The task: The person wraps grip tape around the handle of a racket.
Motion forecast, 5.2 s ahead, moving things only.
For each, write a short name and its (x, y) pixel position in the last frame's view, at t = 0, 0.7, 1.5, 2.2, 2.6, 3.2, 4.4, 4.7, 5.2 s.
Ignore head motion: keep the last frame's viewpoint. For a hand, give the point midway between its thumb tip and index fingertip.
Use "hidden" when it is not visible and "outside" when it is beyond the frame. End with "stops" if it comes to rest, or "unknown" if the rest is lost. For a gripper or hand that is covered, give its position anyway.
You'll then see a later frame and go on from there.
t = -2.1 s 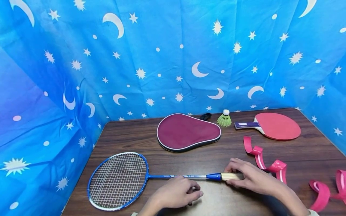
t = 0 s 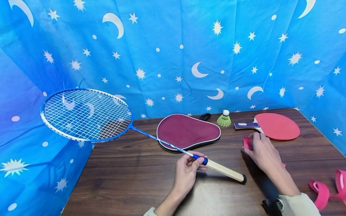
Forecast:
blue and white badminton racket: (131, 127) (131, 127) (130, 127) (129, 127) (130, 128) (130, 128) (130, 114) (127, 109) (128, 108)
pink grip tape: (283, 166) (285, 165) (271, 176) (266, 183) (265, 184) (263, 165) (247, 183) (242, 180) (243, 179)
left hand: (205, 157) (205, 156) (204, 156) (203, 155) (203, 155) (204, 156) (200, 152) stops
right hand: (249, 143) (251, 151) (236, 147) (225, 161) (217, 160) (211, 160) (206, 161) (204, 158) (205, 158)

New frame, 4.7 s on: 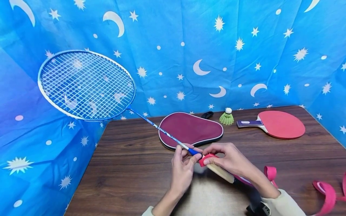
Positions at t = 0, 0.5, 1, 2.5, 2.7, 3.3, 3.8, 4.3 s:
blue and white badminton racket: (128, 107) (129, 106) (132, 107) (138, 104) (136, 106) (134, 105) (133, 105) (128, 108)
pink grip tape: (243, 180) (244, 178) (245, 177) (242, 154) (255, 157) (251, 158) (249, 157) (245, 152)
left hand: (199, 150) (201, 151) (203, 152) (204, 154) (204, 155) (203, 154) (202, 153) (200, 153)

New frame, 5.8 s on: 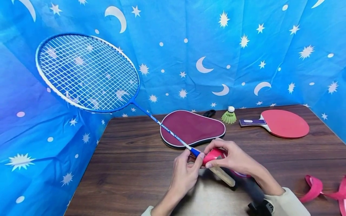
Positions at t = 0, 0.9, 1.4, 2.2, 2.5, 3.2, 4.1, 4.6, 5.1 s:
blue and white badminton racket: (132, 101) (143, 100) (131, 107) (132, 105) (136, 100) (138, 98) (137, 95) (134, 100) (134, 102)
pink grip tape: (243, 175) (243, 179) (241, 176) (244, 179) (245, 181) (247, 183) (244, 179) stops
left hand: (205, 154) (207, 155) (209, 155) (210, 159) (210, 160) (211, 159) (211, 163) stops

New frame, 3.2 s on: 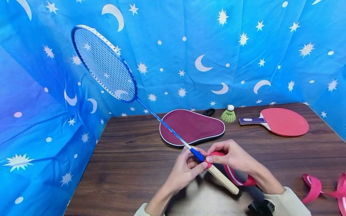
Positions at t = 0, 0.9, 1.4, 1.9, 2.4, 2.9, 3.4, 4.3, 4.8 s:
blue and white badminton racket: (137, 98) (135, 95) (132, 99) (132, 102) (131, 98) (129, 101) (125, 105) stops

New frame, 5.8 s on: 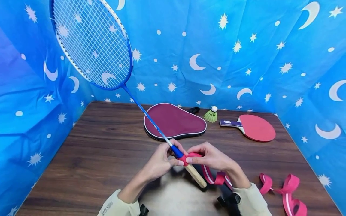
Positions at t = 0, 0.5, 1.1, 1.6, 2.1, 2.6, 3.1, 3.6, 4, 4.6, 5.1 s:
blue and white badminton racket: (123, 85) (116, 90) (116, 88) (116, 86) (116, 85) (118, 84) (129, 81) (126, 83) (124, 87) (122, 89) (126, 86)
pink grip tape: (220, 179) (217, 174) (215, 173) (212, 172) (212, 171) (211, 170) (213, 171) (213, 171) (214, 171) (215, 173) (213, 174)
right hand: (189, 160) (188, 155) (187, 152) (186, 153) (188, 154) (190, 152) (191, 153) (191, 156) (192, 155) (191, 157) (191, 160)

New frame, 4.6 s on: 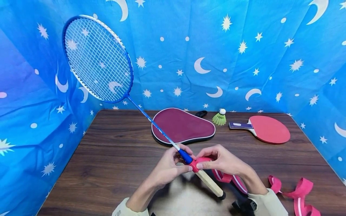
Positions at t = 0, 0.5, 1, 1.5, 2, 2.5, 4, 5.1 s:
blue and white badminton racket: (128, 96) (132, 93) (125, 97) (117, 100) (112, 104) (125, 88) (130, 85) (134, 78)
pink grip tape: (226, 178) (224, 180) (220, 177) (233, 180) (234, 180) (234, 182) (235, 179) (236, 178)
left hand: (195, 160) (195, 162) (192, 160) (192, 159) (195, 153) (193, 148) (192, 149) (195, 150)
right hand: (200, 162) (200, 166) (199, 164) (199, 162) (199, 159) (198, 158) (199, 152) (200, 152)

